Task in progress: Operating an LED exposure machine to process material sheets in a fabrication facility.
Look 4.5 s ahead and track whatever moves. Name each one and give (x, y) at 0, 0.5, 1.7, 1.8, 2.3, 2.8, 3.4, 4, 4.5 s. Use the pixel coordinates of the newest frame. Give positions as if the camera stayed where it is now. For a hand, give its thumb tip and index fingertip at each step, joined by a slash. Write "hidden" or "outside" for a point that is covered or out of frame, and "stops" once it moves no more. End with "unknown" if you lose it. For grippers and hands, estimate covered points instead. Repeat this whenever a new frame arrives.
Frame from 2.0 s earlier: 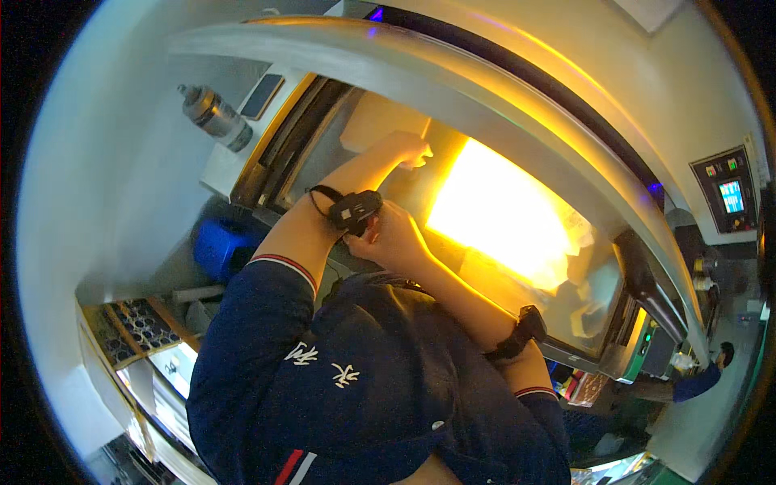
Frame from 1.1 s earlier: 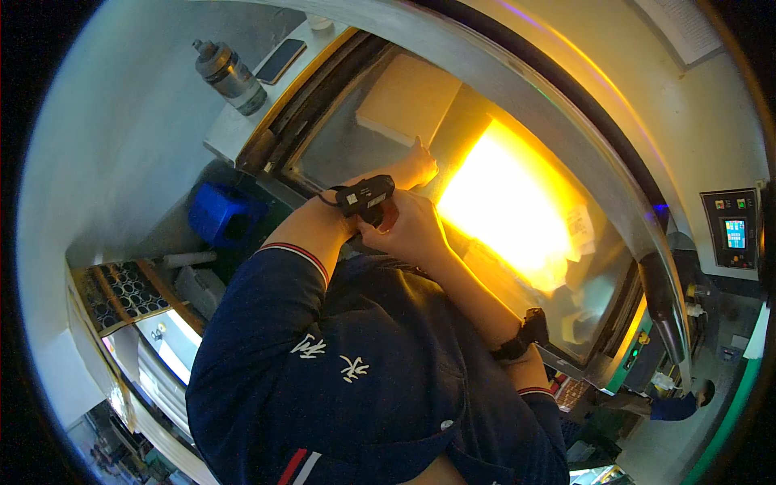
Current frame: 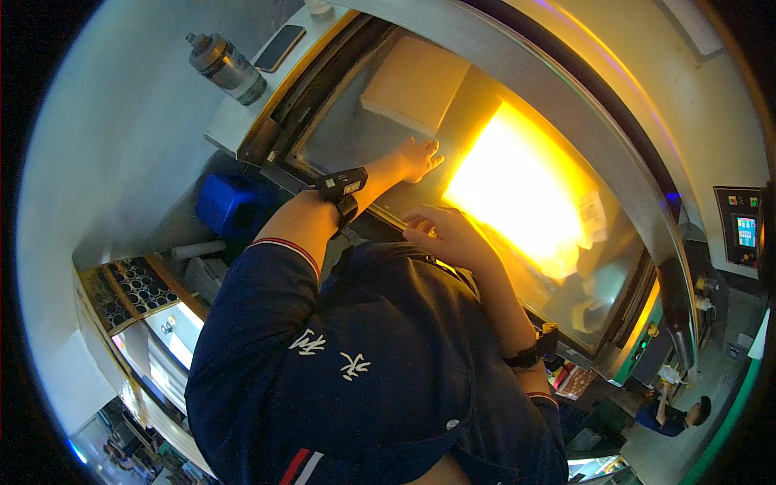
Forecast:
hinged translucent frame lid with black handle: (564, 85) (564, 85) (564, 85) (564, 85) (564, 85) (564, 85) (564, 85) (564, 85) (603, 213)
gray patterned sheet: hidden hidden hidden hidden outside outside (574, 451) (584, 243) hidden
left hand: (421, 172)/(442, 158) (422, 174)/(437, 156) (414, 191)/(425, 161) (412, 192)/(424, 164) (419, 177)/(431, 156) (422, 189)/(426, 165) (489, 231)/(500, 200) (639, 330)/(666, 280) (564, 336)/(557, 344)
right hand: (409, 230)/(412, 221) (369, 222)/(339, 171) (437, 239)/(453, 198) (524, 278)/(584, 295) (515, 440)/(539, 460) outside (517, 473)/(527, 469) (534, 256)/(539, 241) (535, 248)/(537, 236)

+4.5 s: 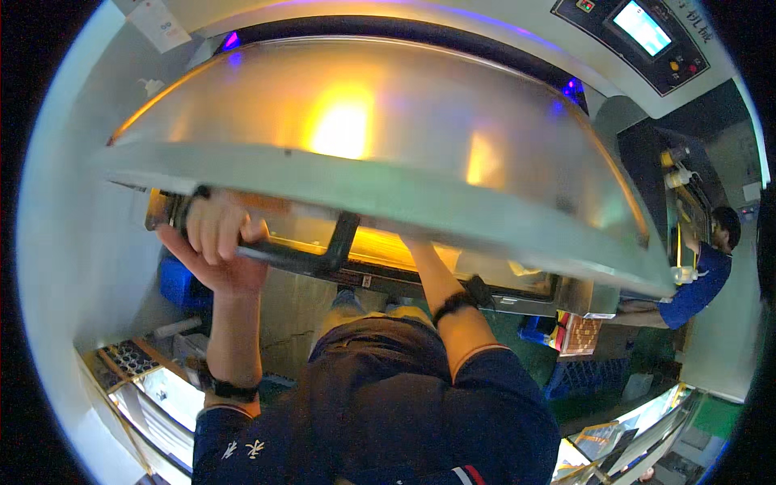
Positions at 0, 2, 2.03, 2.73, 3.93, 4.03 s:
hinged translucent frame lid with black handle: (376, 127) (368, 187) (367, 183) (395, 151) stops
yellow squeegee with blue edge: hidden hidden hidden (474, 399) (405, 95) (425, 80)
left hand: (154, 239)/(191, 257) (349, 273)/(350, 246) (350, 273)/(352, 245) (360, 263)/(359, 237) (356, 96)/(373, 84) (381, 79)/(395, 67)
right hand: (397, 210)/(395, 198) (418, 290)/(422, 282) (416, 291)/(421, 283) (441, 437)/(445, 429) (455, 109)/(439, 92) (470, 93)/(456, 76)

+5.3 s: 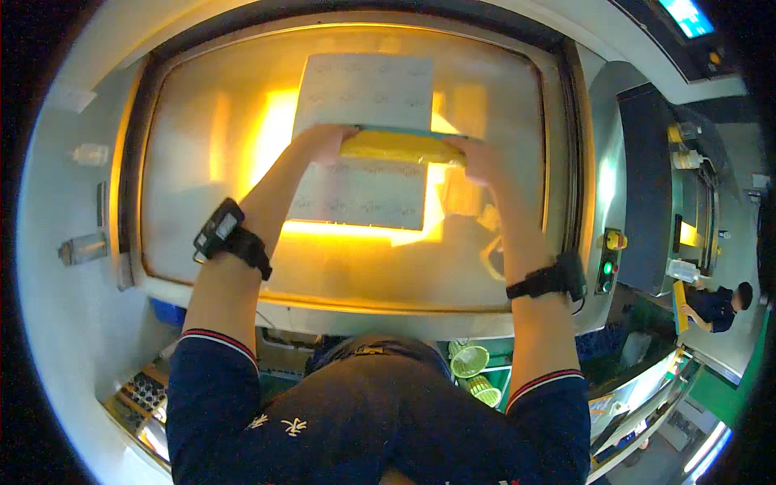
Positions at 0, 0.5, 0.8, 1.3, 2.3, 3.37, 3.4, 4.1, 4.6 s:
yellow squeegee with blue edge: (404, 145) (428, 45) (397, 150) (416, 281) (402, 132) (430, 297) (427, 299) (337, 295) (323, 261)
left hand: (338, 153)/(361, 130) (368, 53)/(389, 32) (342, 161)/(357, 132) (362, 284)/(364, 257) (316, 145)/(337, 119) (369, 301)/(382, 270) (375, 303)/(386, 270) (313, 319)/(315, 294) (289, 278)/(288, 249)
right hand: (467, 163)/(448, 140) (481, 64)/(472, 42) (459, 170)/(444, 148) (472, 305)/(472, 270) (583, 293)/(607, 294) (606, 274)/(619, 273) (607, 274)/(619, 273) (433, 355)/(436, 343) (406, 360)/(412, 346)

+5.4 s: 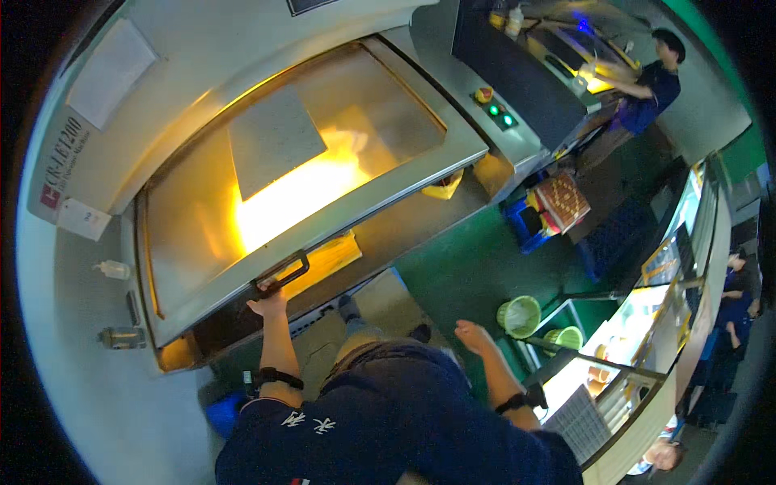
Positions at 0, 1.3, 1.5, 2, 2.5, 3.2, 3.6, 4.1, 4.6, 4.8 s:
hinged translucent frame lid with black handle: (291, 170) (247, 139) stops
gray patterned sheet: (275, 143) (280, 180) (276, 185) (310, 263) (516, 455) (544, 456) stops
left hand: (243, 302)/(256, 285) (287, 263)/(269, 234) (276, 290)/(264, 257) (249, 289)/(244, 266) (246, 297)/(241, 276) (196, 338)/(185, 323) stops
right hand: (455, 331)/(457, 323) (331, 199)/(351, 175) (344, 200)/(367, 201) (360, 300)/(360, 307) (485, 446)/(480, 439) (372, 372)/(374, 369) (239, 291)/(235, 270) (264, 283)/(270, 265) stops

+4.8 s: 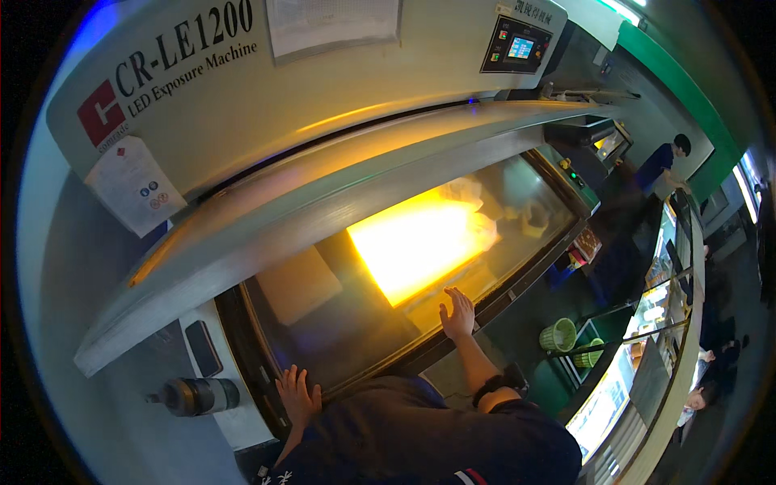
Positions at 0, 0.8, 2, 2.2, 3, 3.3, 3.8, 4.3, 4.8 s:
right hand: (443, 306)/(448, 290) (444, 305)/(448, 289) (450, 301)/(454, 283) (454, 303)/(458, 286) (444, 306)/(449, 290) (443, 306)/(449, 290) (444, 305)/(448, 289) (442, 306)/(449, 289) (422, 370)/(434, 346)

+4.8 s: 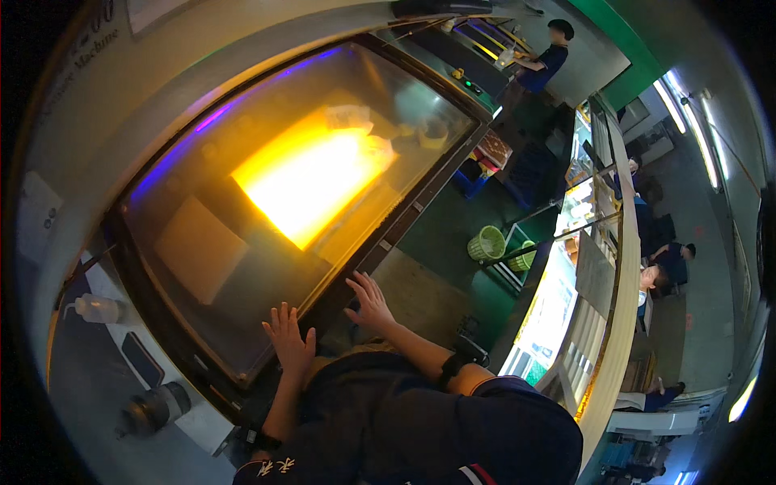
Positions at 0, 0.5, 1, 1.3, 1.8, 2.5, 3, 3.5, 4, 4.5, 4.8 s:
hinged translucent frame lid with black handle: (182, 85) (182, 85) (182, 85) (182, 85) (182, 85) (182, 85) (182, 85) (182, 85) (316, 47) (352, 109) (346, 144)
gray patterned sheet: hidden hidden hidden hidden (635, 240) (629, 241) (521, 143) (341, 130) (331, 123) (393, 86) (393, 86)
left hand: (313, 327)/(295, 310) (305, 306)/(283, 298) (326, 238)/(306, 229) (316, 255)/(293, 249) (394, 213)/(379, 195) (289, 266)/(266, 262) (298, 295)/(277, 299) (297, 281)/(276, 287) (452, 45)/(401, 11) (433, 187)/(441, 192) (396, 274)/(424, 260)
right hand: (348, 307)/(352, 280) (421, 323)/(421, 316) (464, 342)/(464, 336) (468, 331)/(463, 329) (515, 235)/(521, 222) (609, 264)/(613, 257) (552, 185)/(549, 178) (377, 179)/(366, 159) (364, 170)/(354, 152) (470, 183)/(450, 193) (427, 154)/(409, 146)

